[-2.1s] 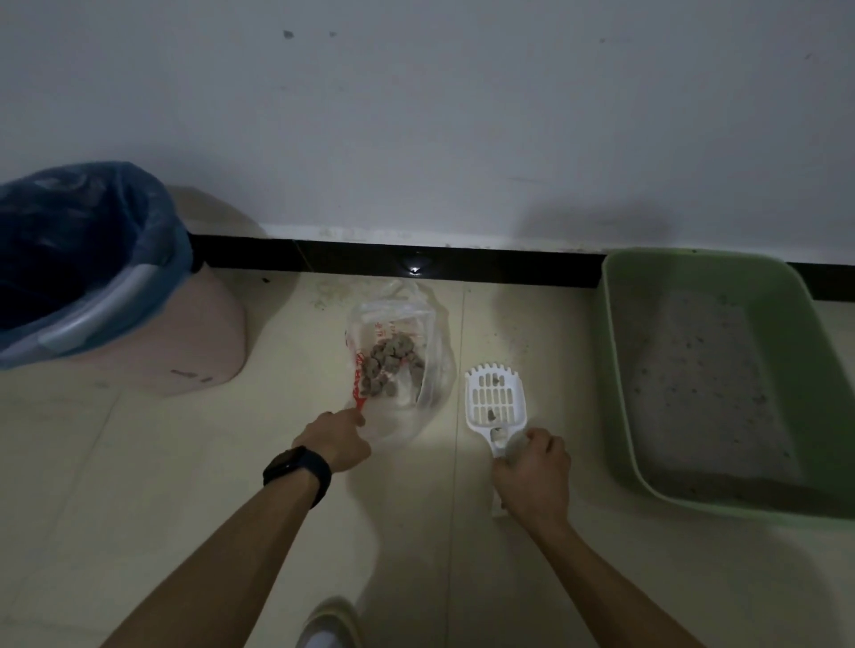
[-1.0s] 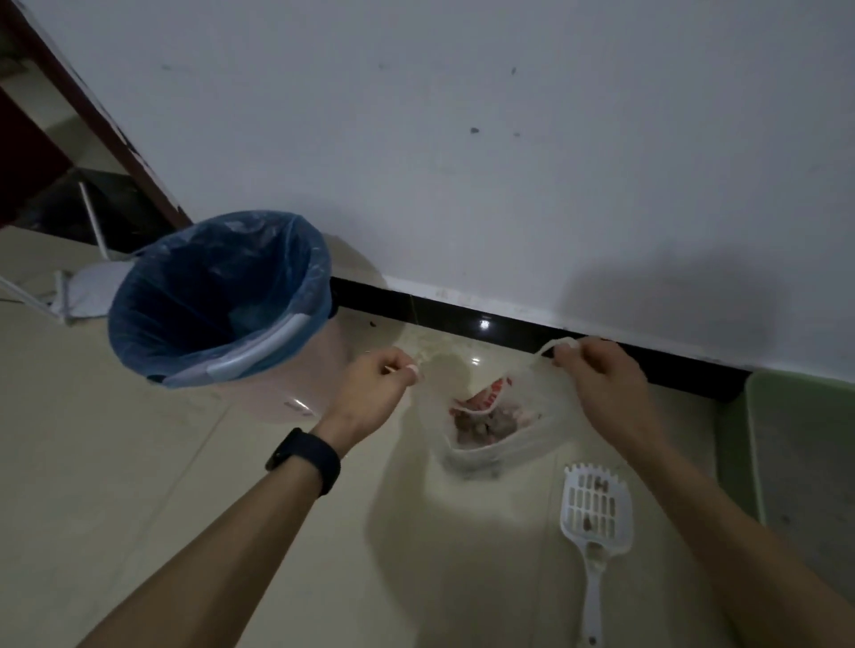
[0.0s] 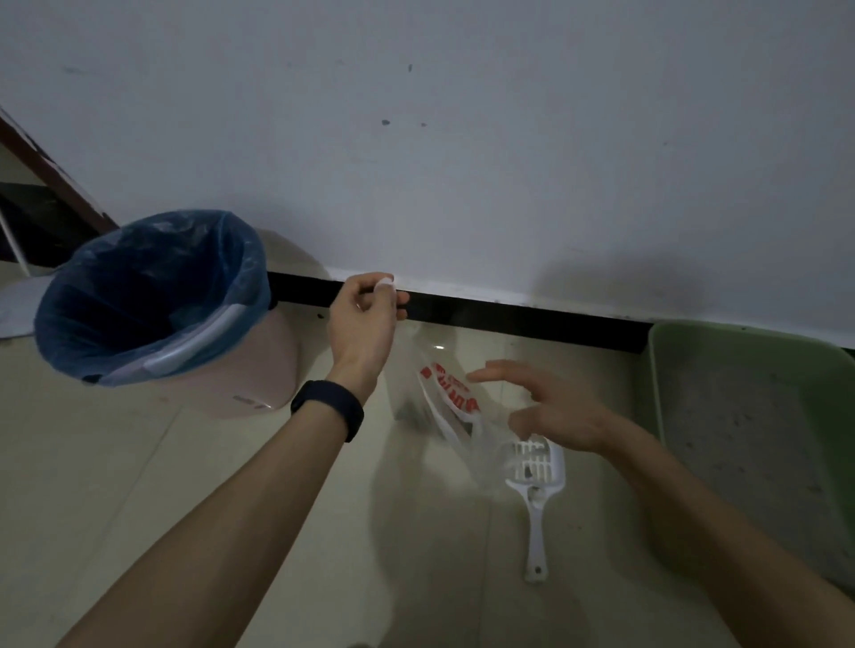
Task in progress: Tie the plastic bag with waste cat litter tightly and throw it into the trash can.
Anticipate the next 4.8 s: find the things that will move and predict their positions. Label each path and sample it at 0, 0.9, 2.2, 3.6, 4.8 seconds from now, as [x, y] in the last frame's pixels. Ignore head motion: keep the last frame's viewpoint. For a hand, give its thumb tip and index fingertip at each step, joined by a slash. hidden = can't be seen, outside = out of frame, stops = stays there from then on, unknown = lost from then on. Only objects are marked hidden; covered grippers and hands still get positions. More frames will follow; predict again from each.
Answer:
clear plastic bag of litter clumps: [448, 412] [459, 418] [471, 389] [451, 417] [460, 438]
left hand: [386, 283]/[390, 278] [455, 360]/[479, 338] [464, 302]/[474, 296] [433, 378]/[445, 382] [442, 395]/[451, 405]
right hand: [503, 429]/[467, 379] [494, 349]/[491, 358] [469, 341]/[465, 345] [474, 377]/[459, 388] [492, 437]/[493, 436]

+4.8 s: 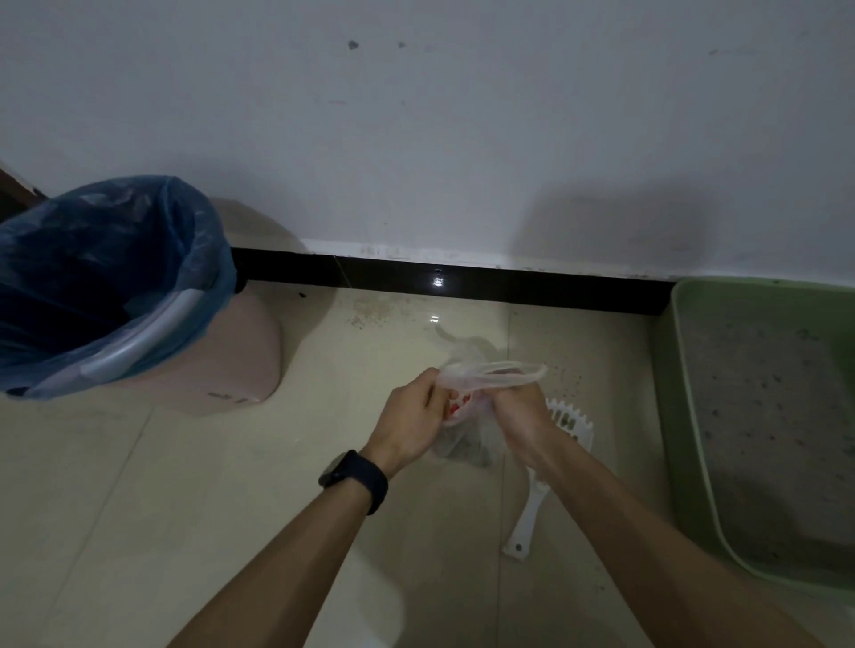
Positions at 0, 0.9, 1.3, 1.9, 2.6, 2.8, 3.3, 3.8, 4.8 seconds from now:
clear plastic bag of litter clumps: [466, 425] [461, 424] [456, 429] [457, 424] [449, 425] [449, 434] [453, 438] [445, 434] [456, 418]
left hand: [444, 380]/[455, 389] [454, 390]/[455, 408] [455, 387]/[463, 413] [457, 362]/[466, 362] [387, 356]/[384, 361] [366, 387]/[364, 391] [366, 375]/[347, 384] [420, 400]/[409, 406] [451, 392]/[450, 395]
right hand: [501, 420]/[502, 417] [473, 368]/[454, 389] [469, 402]/[470, 387] [467, 384]/[476, 388] [498, 400]/[497, 410] [525, 429]/[527, 443] [543, 398]/[543, 415] [462, 420]/[460, 429] [458, 372]/[453, 397]

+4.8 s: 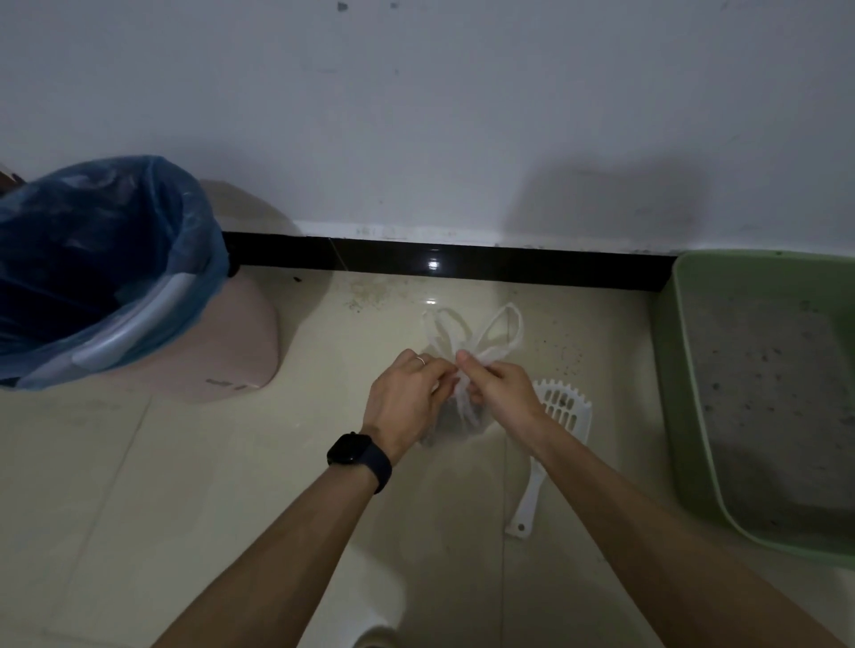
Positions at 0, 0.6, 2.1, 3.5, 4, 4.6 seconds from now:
clear plastic bag of litter clumps: [458, 398] [459, 411] [452, 425] [452, 425] [450, 432] [457, 431]
left hand: [453, 372]/[452, 375] [458, 384]/[458, 383] [459, 370]/[461, 383] [455, 387]/[457, 376] [428, 397]/[432, 397] [436, 413]/[431, 413]
right hand: [459, 352]/[455, 377] [471, 359]/[457, 371] [464, 376]/[480, 390] [459, 378]/[474, 388] [484, 397]/[481, 402] [500, 421]/[502, 428]

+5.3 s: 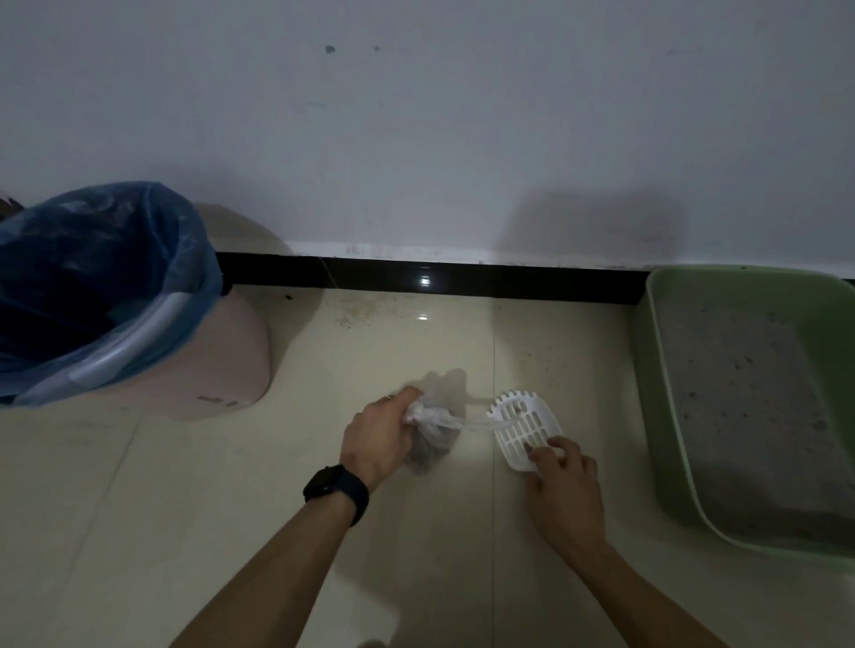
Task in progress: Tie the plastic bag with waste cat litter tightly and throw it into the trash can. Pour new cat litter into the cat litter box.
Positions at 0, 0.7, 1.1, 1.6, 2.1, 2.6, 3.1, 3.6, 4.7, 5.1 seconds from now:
clear plastic bag of litter clumps: [434, 425] [308, 388] [287, 376] outside [126, 318] [135, 319] [123, 317] stops
white slotted litter scoop: [536, 452] [407, 353] [397, 360] [400, 374] stops
left hand: [405, 421]/[420, 400] [281, 391]/[294, 378] [266, 378]/[278, 365] outside [116, 305]/[107, 304] [113, 304]/[113, 288] outside unknown
right hand: [532, 478]/[533, 451] [386, 357]/[391, 343] [368, 367]/[385, 362] [197, 253]/[210, 236] [124, 290]/[159, 222] [130, 291]/[160, 228] [65, 194]/[83, 165] unknown

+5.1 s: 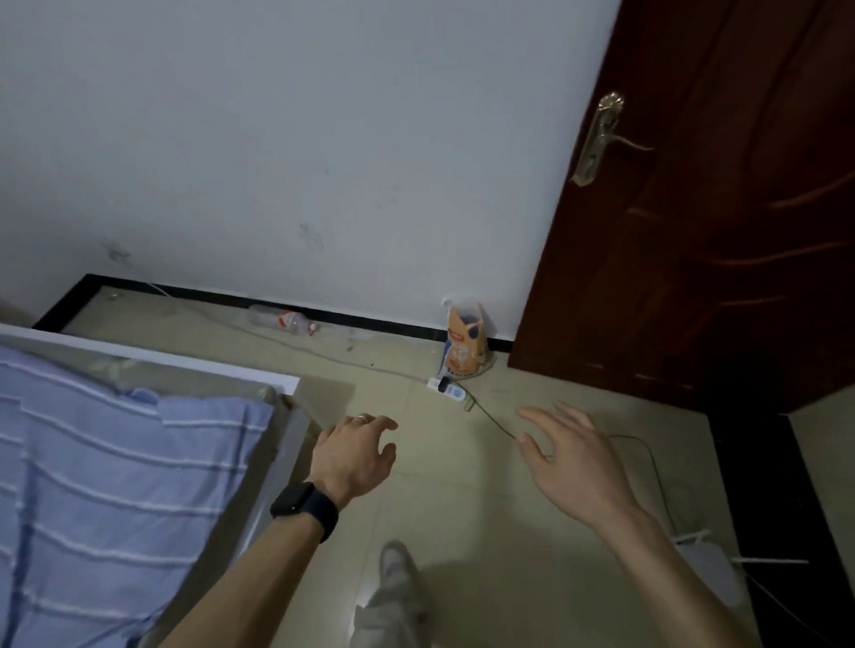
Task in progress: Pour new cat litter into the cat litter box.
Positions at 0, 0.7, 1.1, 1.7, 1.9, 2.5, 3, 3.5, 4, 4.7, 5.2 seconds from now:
orange and blue cat litter bag: [465, 342] [465, 342] [465, 342] [464, 348] [464, 346] [471, 331] [489, 375] [488, 592] outside outside hidden
left hand: [394, 442]/[396, 421] [416, 294]/[417, 293] [433, 291]/[428, 293] [452, 298]/[444, 302] [454, 299]/[453, 302] [472, 276]/[466, 275] [481, 313]/[495, 321] [479, 598]/[483, 587] outside unknown
right hand: [522, 436]/[520, 409] [476, 298]/[474, 305] [467, 296]/[471, 300] [478, 323]/[471, 327] [478, 325]/[476, 322] [489, 306]/[490, 305] [494, 337]/[494, 330] [504, 612]/[497, 597] outside unknown

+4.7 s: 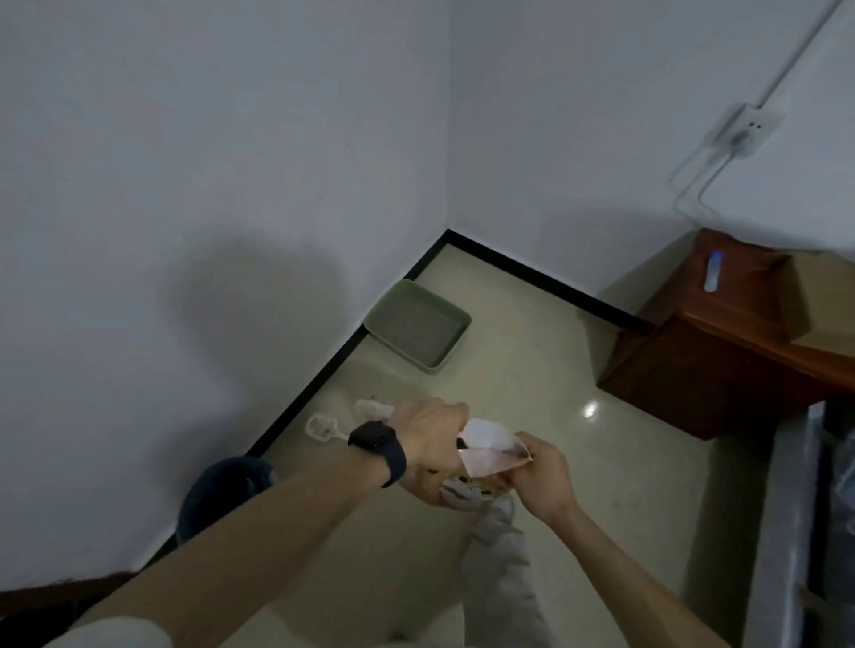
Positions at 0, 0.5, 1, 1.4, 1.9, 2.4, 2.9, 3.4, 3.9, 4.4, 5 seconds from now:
orange and blue cat litter bag: [468, 464] [503, 327] [502, 267] [496, 267] [485, 299] [482, 302] [482, 252] [474, 294] [489, 315] [480, 305] [476, 300]
left hand: [462, 451]/[454, 432] [506, 300]/[499, 292] [507, 217]/[505, 226] [482, 247]/[484, 241] [451, 282]/[447, 275] [471, 270]/[470, 280] [486, 241]/[487, 250] [461, 259]/[456, 260] [440, 294]/[441, 293] [431, 289]/[434, 289] [426, 292]/[431, 294]
right hand: [510, 465]/[500, 464] [532, 324]/[530, 308] [535, 279]/[525, 278] [529, 271]/[524, 279] [520, 297]/[520, 303] [518, 310]/[514, 307] [521, 294]/[519, 297] [505, 296]/[504, 305] [520, 306]/[528, 320] [507, 299]/[511, 300] [498, 290]/[504, 290]

